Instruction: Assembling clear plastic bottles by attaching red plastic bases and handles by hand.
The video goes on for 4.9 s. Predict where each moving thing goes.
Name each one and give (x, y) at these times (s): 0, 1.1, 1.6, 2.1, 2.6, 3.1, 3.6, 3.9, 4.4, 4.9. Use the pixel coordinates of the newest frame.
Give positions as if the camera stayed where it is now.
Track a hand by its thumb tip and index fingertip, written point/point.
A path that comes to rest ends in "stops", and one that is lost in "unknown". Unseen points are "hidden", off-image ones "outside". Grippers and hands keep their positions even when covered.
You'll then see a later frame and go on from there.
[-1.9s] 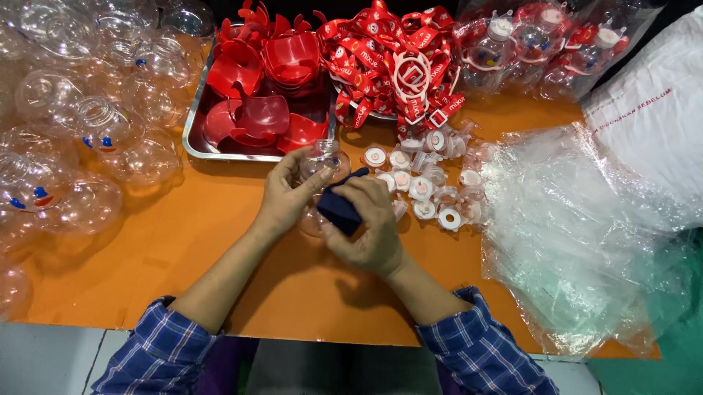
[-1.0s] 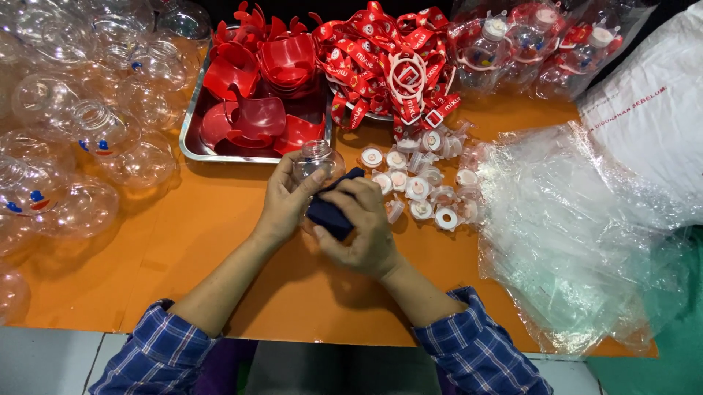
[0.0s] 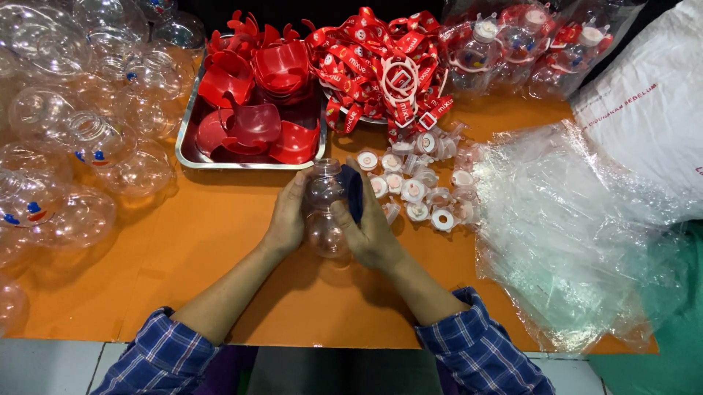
clear plastic bottle: (327, 211) (326, 211) (324, 215) (325, 217) (325, 219) (317, 212) (317, 212) (300, 187) (309, 194) (293, 184)
dark blue cloth: (353, 193) (343, 198) (346, 197) (348, 199) (341, 206) (342, 210) (345, 204) (316, 209) (328, 214) (333, 183)
left hand: (304, 169)/(334, 165) (309, 182)/(323, 157) (310, 173)/(329, 167) (312, 174)/(336, 172) (351, 255)/(318, 142) (332, 215)/(322, 157) (337, 213)/(328, 180) (309, 175)/(308, 171) (284, 176)/(301, 153) (319, 187)/(298, 163)
right hand: (335, 205)/(346, 161) (336, 208)/(351, 159) (342, 204)/(348, 160) (350, 203)/(344, 164) (344, 195)/(320, 173) (344, 208)/(335, 188) (344, 217)/(342, 189) (308, 227)/(321, 181) (356, 190)/(318, 195) (317, 215)/(326, 173)

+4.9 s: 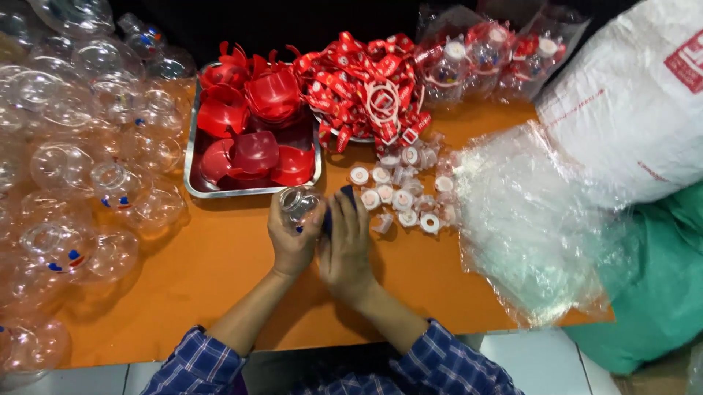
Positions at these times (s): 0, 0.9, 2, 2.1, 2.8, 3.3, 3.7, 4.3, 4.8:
clear plastic bottle: (303, 211) (318, 210) (319, 205) (318, 206) (310, 204) (302, 229) (292, 229) (281, 220) (279, 221)
dark blue cloth: (338, 208) (334, 227) (338, 234) (336, 235) (329, 231) (344, 235) (338, 247) stops
red plastic base with curved arms: (292, 166) (292, 166) (292, 166) (292, 166) (292, 166) (292, 166) (292, 166) (292, 166) (321, 176)
left hand: (326, 213)/(305, 191) (336, 228)/(297, 184) (311, 200)/(315, 184) (315, 203)/(318, 186) (299, 202)/(311, 184) (307, 238)/(292, 200) (300, 241)/(277, 196) (302, 230)/(265, 190) (303, 229)/(250, 191)
right hand: (327, 237)/(331, 200) (349, 187)/(330, 205) (319, 247)/(335, 209) (321, 248)/(331, 212) (324, 246)/(313, 213) (347, 252)/(339, 220) (321, 238)/(318, 208) (301, 180)/(305, 159) (329, 177)/(334, 176)

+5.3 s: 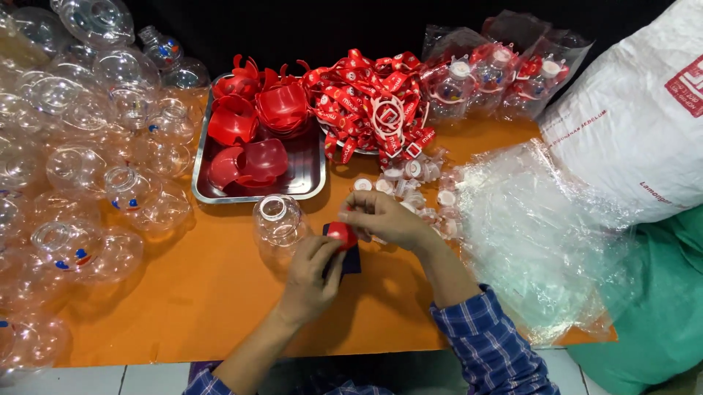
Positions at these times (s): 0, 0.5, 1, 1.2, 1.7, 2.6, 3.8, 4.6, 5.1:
dark blue cloth: (347, 255) (332, 247) (342, 258) (351, 248) (348, 236) (361, 179) (364, 187) (385, 181) (370, 180)
red plastic base with curved arms: (341, 235) (309, 255) (326, 250) (337, 263) (338, 233) hidden (357, 197) (365, 198) hidden
left hand: (343, 251)/(344, 243) (310, 276)/(311, 272) (330, 262)/(346, 246) (330, 268)/(343, 252) (337, 235)/(349, 217) (344, 168)/(359, 168) (340, 177)/(357, 206) (346, 164)/(362, 191) (346, 174)/(371, 186)
right hand: (343, 218)/(341, 220) (320, 274)/(326, 230) (338, 276)/(334, 241) (349, 260)/(341, 229) (338, 264)/(338, 226) (350, 200)/(355, 166) (359, 207)/(354, 180) (393, 192)/(386, 167) (364, 205)/(356, 173)

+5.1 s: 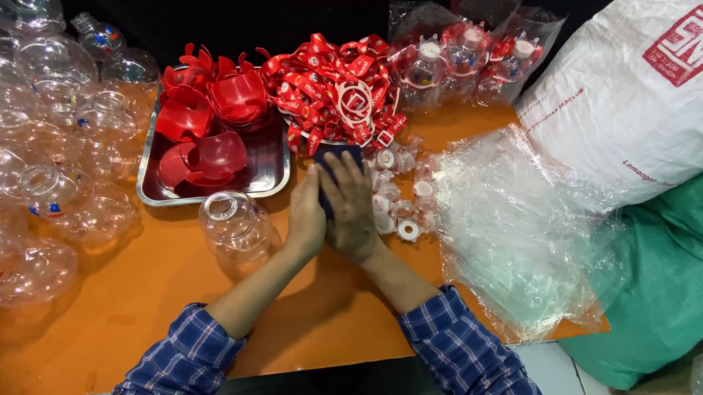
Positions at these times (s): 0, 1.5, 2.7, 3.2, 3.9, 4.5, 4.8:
dark blue cloth: (335, 173) (372, 170) (331, 192) (324, 192) (318, 197) (318, 192) (326, 175)
red plastic base with curved arms: hidden (339, 170) (328, 187) (319, 202) (316, 190) (319, 193) (320, 203)
left hand: (306, 167)/(335, 179) (312, 169)/(324, 157) (313, 170)/(338, 175) (306, 172)/(329, 182) (299, 170)/(324, 181) (299, 181)/(316, 193) (303, 175)/(326, 191)
right hand: (327, 201)/(315, 165) (363, 168)/(367, 144) (324, 192)/(327, 185) (331, 198)/(324, 191) (314, 211)/(304, 202) (312, 204)/(306, 203) (335, 197)/(325, 169)

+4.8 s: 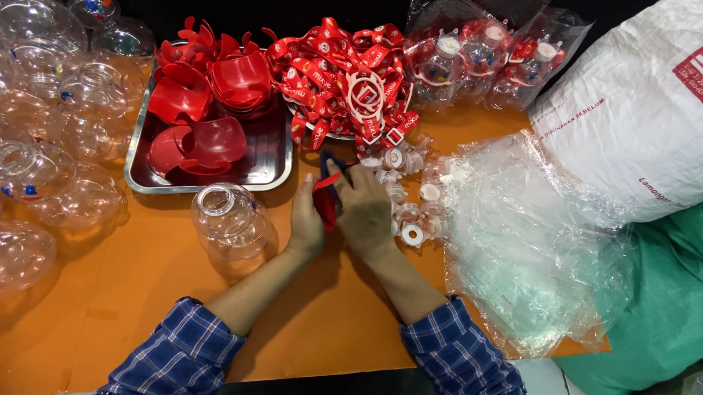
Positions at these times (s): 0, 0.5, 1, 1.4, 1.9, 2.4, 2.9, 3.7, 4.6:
dark blue cloth: (332, 171) (323, 187) (327, 182) (332, 159) (324, 185) (324, 196) (318, 197) (321, 209) (320, 206)
red plastic base with curved arms: (324, 200) (323, 187) (328, 195) (325, 199) (322, 188) (325, 185) (325, 180) (333, 184) (330, 187)
left hand: (308, 169)/(331, 188) (304, 172)/(325, 177) (304, 174)/(329, 168) (303, 169)/(332, 187) (297, 170)/(324, 171) (302, 170)/(331, 184) (302, 168)/(325, 179) (313, 168)/(333, 176) (314, 169)/(338, 167)
right hand: (340, 195)/(331, 164) (315, 197)/(309, 196) (323, 195)/(318, 194) (337, 180)/(335, 164) (313, 198)/(308, 193) (319, 222)/(315, 201) (327, 214)/(321, 205) (325, 226)/(313, 218) (328, 226)/(316, 204)

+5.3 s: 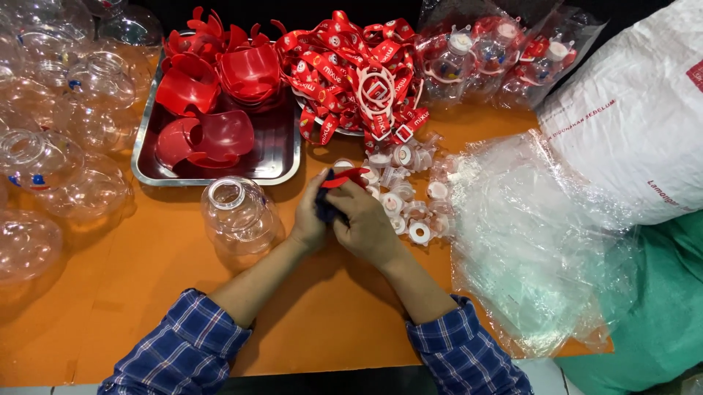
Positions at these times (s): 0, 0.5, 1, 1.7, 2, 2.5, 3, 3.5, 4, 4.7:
dark blue cloth: (327, 204) (339, 174) (329, 208) (384, 180) (364, 163) (348, 167) (343, 168) (361, 154) (360, 162) (378, 174)
red plastic base with curved arms: (342, 182) (334, 200) (337, 180) (349, 173) (345, 180) (333, 175) (325, 170) (348, 177) (344, 183) (362, 191)
left hand: (321, 166)/(340, 170) (321, 169)/(342, 175) (321, 164)/(343, 158) (334, 155)/(346, 158) (340, 170)/(349, 174) (317, 173)/(352, 187) (307, 164)/(356, 157) (364, 193)/(368, 189) (340, 200)/(355, 192) (348, 211)/(361, 211)
right hand: (332, 211)/(321, 199) (354, 186)/(349, 173) (327, 240)/(319, 207) (366, 173)/(368, 172) (368, 178)/(360, 148) (334, 193)/(345, 151) (335, 206)/(338, 152) (376, 173)/(362, 146) (366, 175)/(365, 141) (384, 156)/(368, 170)

